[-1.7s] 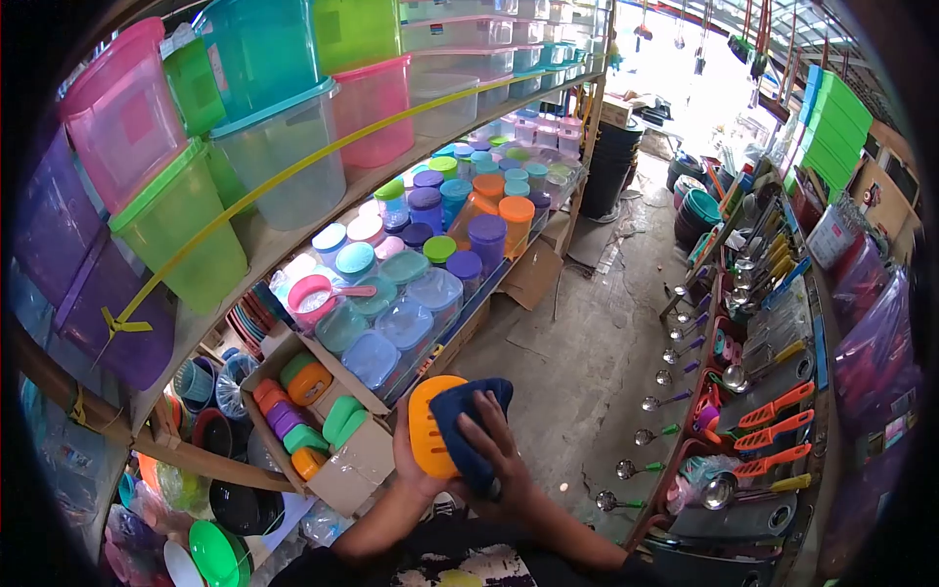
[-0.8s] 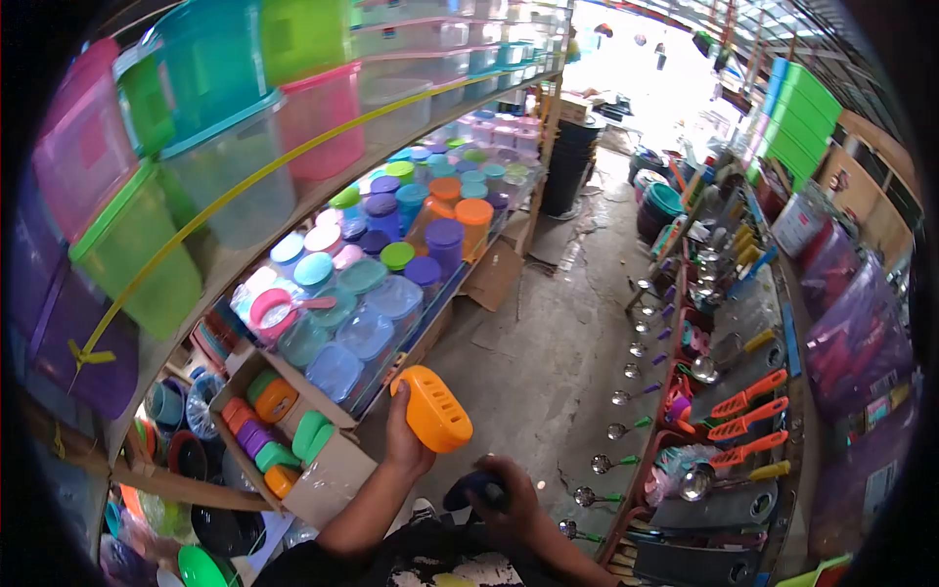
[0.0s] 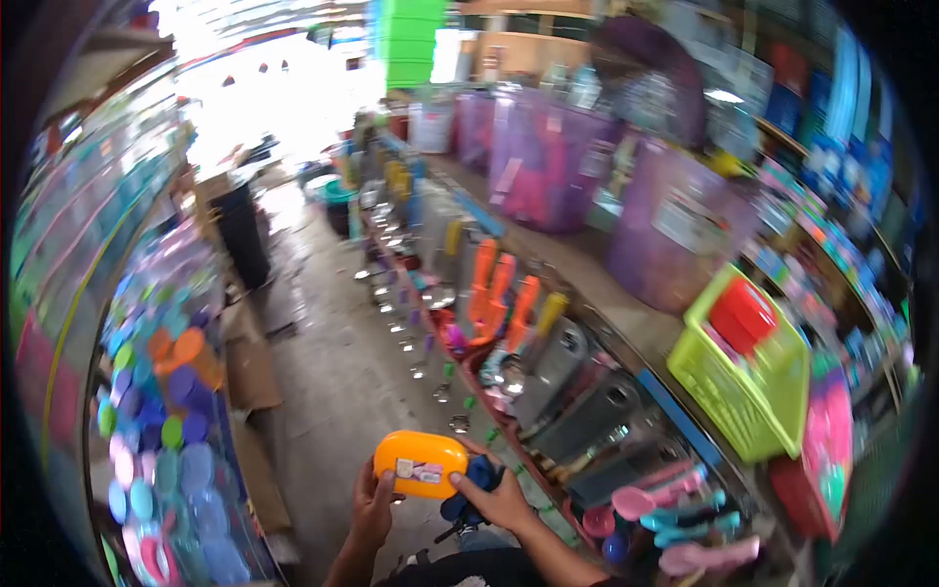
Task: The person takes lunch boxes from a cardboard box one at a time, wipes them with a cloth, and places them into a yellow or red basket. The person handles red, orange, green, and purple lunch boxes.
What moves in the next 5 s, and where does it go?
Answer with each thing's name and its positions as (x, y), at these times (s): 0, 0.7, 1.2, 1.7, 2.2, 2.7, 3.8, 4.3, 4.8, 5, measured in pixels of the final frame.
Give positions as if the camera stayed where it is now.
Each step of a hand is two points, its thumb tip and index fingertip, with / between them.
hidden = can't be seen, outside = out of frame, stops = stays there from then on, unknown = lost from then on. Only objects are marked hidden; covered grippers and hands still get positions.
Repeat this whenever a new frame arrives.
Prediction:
dark blue cloth: (472, 487) (759, 522) (792, 360) (757, 376) (760, 379) (765, 376) (793, 334) (798, 289) (635, 402) (495, 483)
orange lunch box: (421, 464) (680, 433) (748, 323) (717, 355) (721, 347) (721, 345) (729, 341) stops
left hand: (388, 472)/(386, 456) (626, 480)/(643, 404) (763, 319)/(768, 294) (725, 341)/(728, 341) (702, 360)/(701, 361) (702, 376)/(697, 373) (756, 426)/(748, 421) (777, 341)/(767, 332) (545, 475)/(529, 384) (449, 468)/(445, 433)
right hand: (450, 482)/(461, 445) (704, 543)/(777, 446) (770, 344)/(780, 322) (742, 379)/(752, 351) (746, 378)/(754, 354) (753, 376)/(755, 357) (781, 341)/(776, 304) (787, 284)/(788, 238) (630, 407)/(650, 322) (506, 485)/(528, 422)

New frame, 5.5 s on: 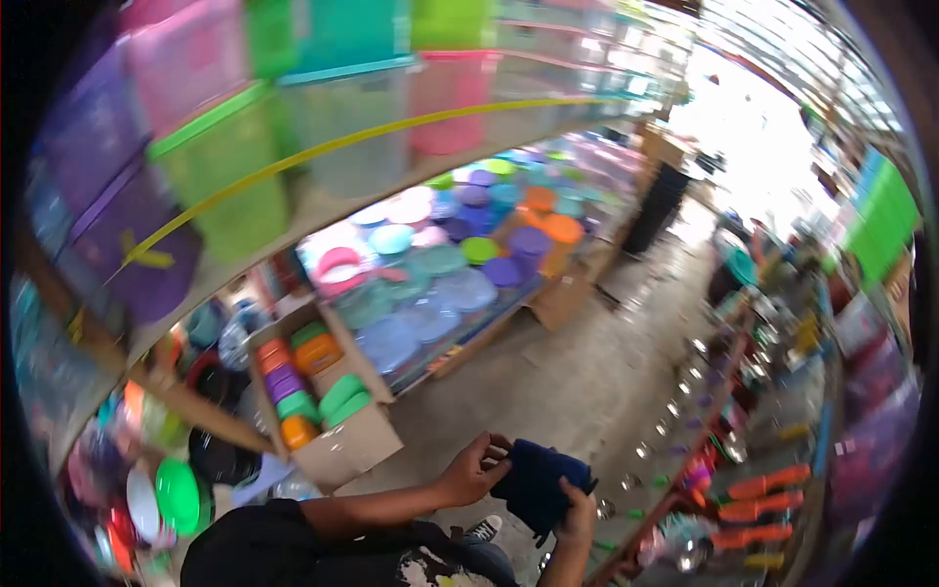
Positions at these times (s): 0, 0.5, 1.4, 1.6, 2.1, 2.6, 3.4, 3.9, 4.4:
dark blue cloth: (540, 484) (431, 437) (377, 426) (412, 412) (546, 426) (585, 440) (557, 417) (510, 435) (570, 474)
orange lunch box: (298, 431) (298, 431) (294, 413) (314, 397) (508, 419) (510, 428) (511, 444) (521, 449) (529, 454)
left hand: (504, 464)/(505, 447) (337, 451)/(327, 432) (296, 423)/(278, 405) (297, 407)/(282, 386) (477, 390)/(519, 387) (540, 420)/(582, 412) (509, 418)/(547, 404) (500, 391)/(536, 410) (509, 425)/(549, 437)
right hand: (558, 479)/(557, 463) (447, 427)/(441, 416) (388, 415)/(388, 407) (420, 411)/(420, 398) (506, 478)/(532, 426) (521, 498)/(535, 442) (541, 435)/(550, 405) (454, 489)/(451, 449) (524, 493)/(573, 465)

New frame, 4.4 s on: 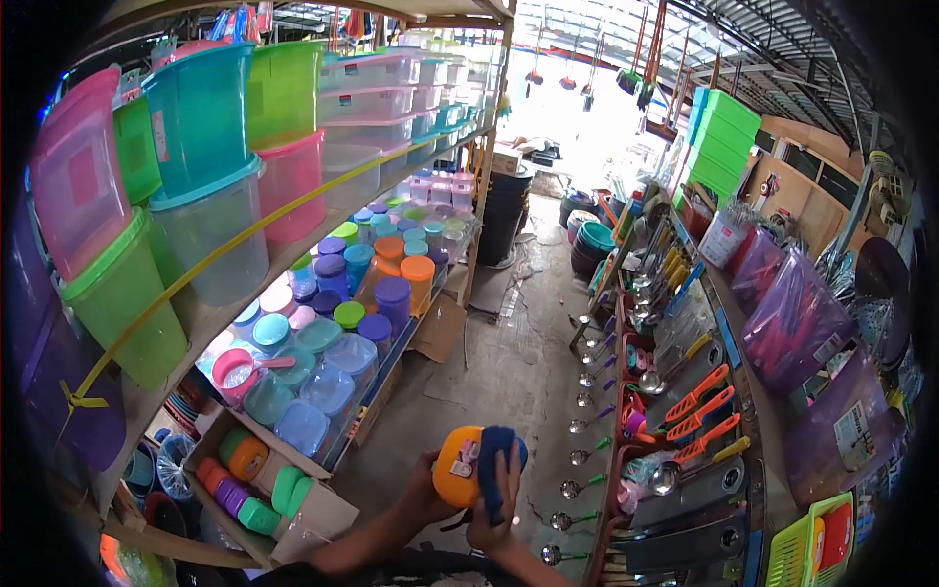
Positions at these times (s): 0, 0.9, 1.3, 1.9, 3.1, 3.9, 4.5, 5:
dark blue cloth: (500, 464) (519, 457) (522, 445) (504, 481) outside hidden hidden hidden
orange lunch box: (462, 465) (501, 493) (495, 474) (469, 433) outside (842, 538) (830, 539) (831, 539)
left hand: (434, 450)/(470, 444) (507, 491)/(492, 458) (505, 486)/(483, 450) (449, 420)/(478, 421) (660, 571)/(674, 541) unknown
right hand: (472, 495)/(498, 455) (505, 477)/(505, 448) (517, 448)/(511, 443) (513, 496)/(498, 470) outside unknown

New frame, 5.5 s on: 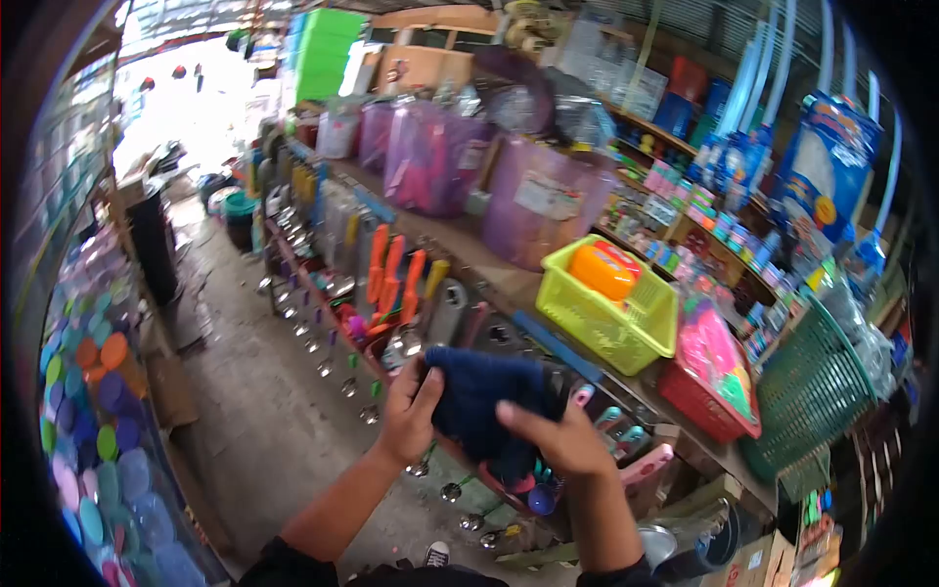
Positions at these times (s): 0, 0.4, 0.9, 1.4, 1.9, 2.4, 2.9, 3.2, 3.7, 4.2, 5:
dark blue cloth: (489, 406) (339, 482) (234, 506) (244, 586) (234, 579) (210, 558) (160, 572) outside (173, 527) (164, 501) (176, 490)
green lunch box: outside outside outside outside outside outside outside (173, 573) (189, 568) (178, 546) (202, 530)
left hand: (435, 371)/(453, 356) (298, 446)/(311, 443) (238, 523)/(231, 531) outside outside outside outside/(170, 580) outside/(154, 566) (195, 570)/(172, 560) (191, 551)/(166, 539) (169, 549)/(165, 504)
right hand: (502, 407)/(494, 371) (355, 488)/(340, 465) (224, 501)/(217, 497) (231, 579)/(234, 582) (227, 572)/(224, 570) (222, 568)/(210, 559) outside/(143, 559) outside (200, 540)/(151, 510) (178, 535)/(144, 500) (197, 509)/(158, 480)

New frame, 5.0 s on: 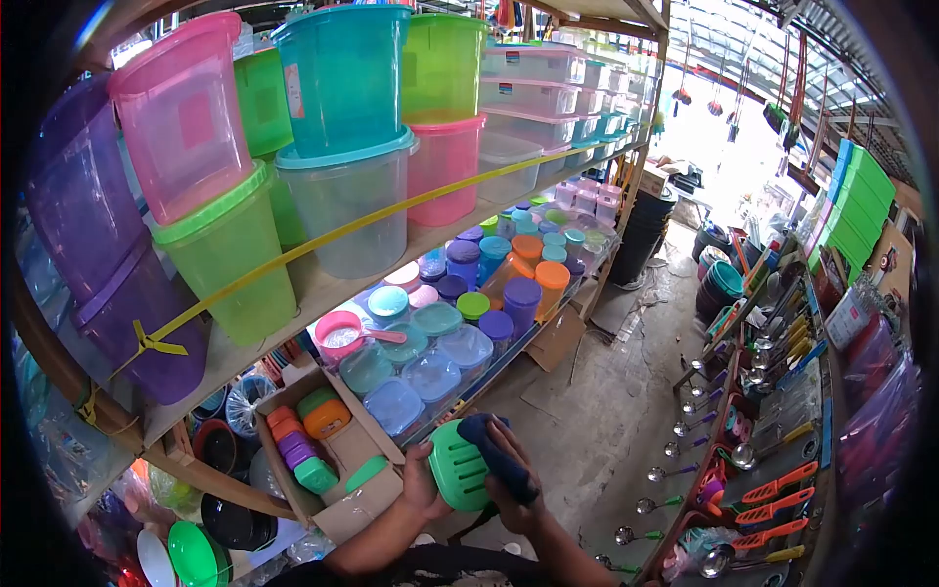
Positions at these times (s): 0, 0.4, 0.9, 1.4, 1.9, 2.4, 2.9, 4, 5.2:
dark blue cloth: (496, 452) (485, 464) (602, 507) outside outside hidden hidden hidden outside
green lunch box: (461, 465) (468, 439) (561, 476) (656, 550) outside hidden hidden hidden hidden
left hand: (421, 440)/(468, 423) (432, 430)/(478, 427) (536, 438)/(566, 452) (638, 517)/(652, 513) outside unknown
right hand: (487, 479)/(494, 429) (468, 506)/(457, 461) (561, 515)/(590, 480) (648, 580)/(685, 562) outside unknown

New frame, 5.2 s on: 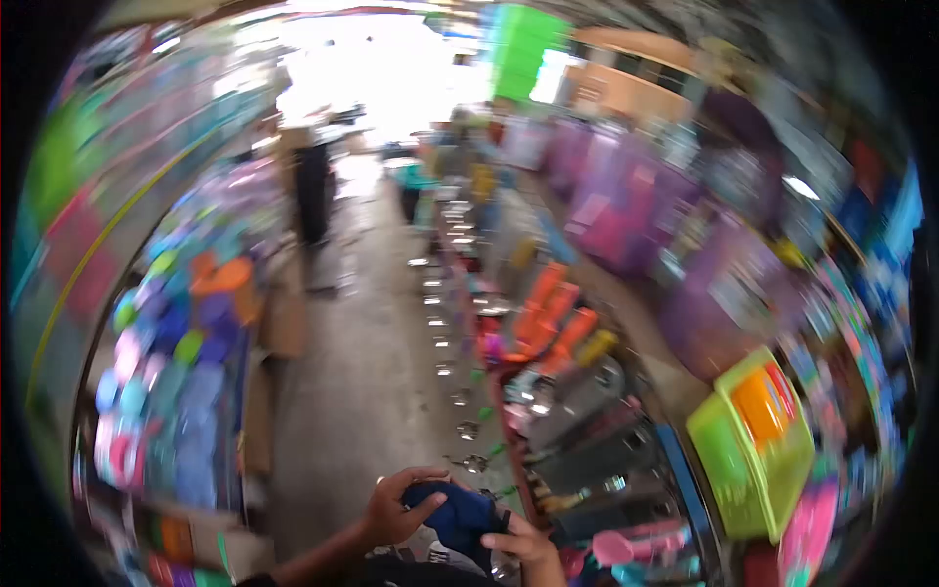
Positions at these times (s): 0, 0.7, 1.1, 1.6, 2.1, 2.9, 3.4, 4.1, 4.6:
dark blue cloth: (458, 517) (303, 567) (262, 555) (253, 545) (259, 537) (237, 511) (379, 498) (516, 511) (461, 502)
green lunch box: hidden (220, 561) (220, 561) (219, 546) (182, 548) (244, 538) (323, 553) (473, 549) (443, 538)
left hand: (442, 501)/(440, 477) outside/(240, 580) (210, 574)/(193, 562) (232, 560)/(210, 536) (195, 558)/(167, 540) (218, 530)/(251, 501) (312, 472)/(368, 459) (435, 521)/(483, 509) (427, 511)/(450, 499)
right hand: (471, 542)/(459, 496) (298, 559)/(290, 547) (256, 547)/(252, 536) (251, 536)/(247, 526) (257, 530)/(255, 521) (247, 544)/(231, 488) (367, 562)/(339, 511) (508, 550)/(499, 502) (459, 515)/(464, 489)

